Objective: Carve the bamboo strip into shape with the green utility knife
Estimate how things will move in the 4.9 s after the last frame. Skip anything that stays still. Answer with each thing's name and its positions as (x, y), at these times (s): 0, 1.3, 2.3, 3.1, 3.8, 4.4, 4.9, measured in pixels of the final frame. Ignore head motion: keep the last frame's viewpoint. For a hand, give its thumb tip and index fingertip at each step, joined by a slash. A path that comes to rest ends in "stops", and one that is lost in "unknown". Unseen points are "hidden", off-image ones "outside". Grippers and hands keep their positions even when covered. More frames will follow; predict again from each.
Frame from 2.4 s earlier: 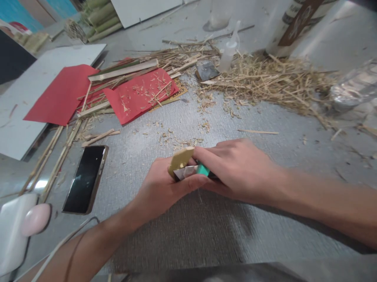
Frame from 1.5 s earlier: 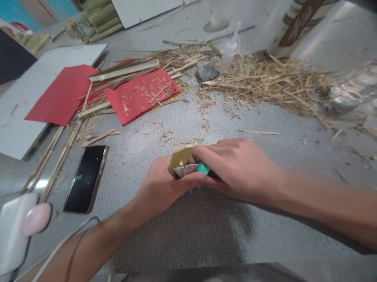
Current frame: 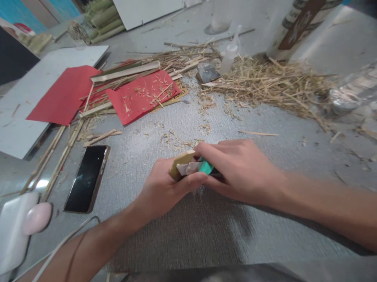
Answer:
left hand: (214, 176)/(188, 185) (210, 173)/(187, 184) (205, 169)/(187, 188) (206, 170)/(189, 186) (203, 169)/(190, 183) stops

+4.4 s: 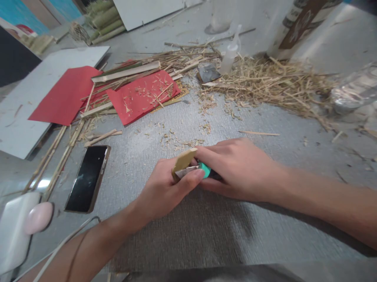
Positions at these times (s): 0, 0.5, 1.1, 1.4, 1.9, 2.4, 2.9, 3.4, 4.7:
left hand: (205, 169)/(191, 182) (205, 168)/(191, 182) (206, 170)/(191, 181) (206, 169)/(191, 183) (207, 171)/(191, 183) (207, 171)/(189, 186) (206, 173)/(189, 184) (208, 170)/(188, 183) (212, 176)/(198, 174)

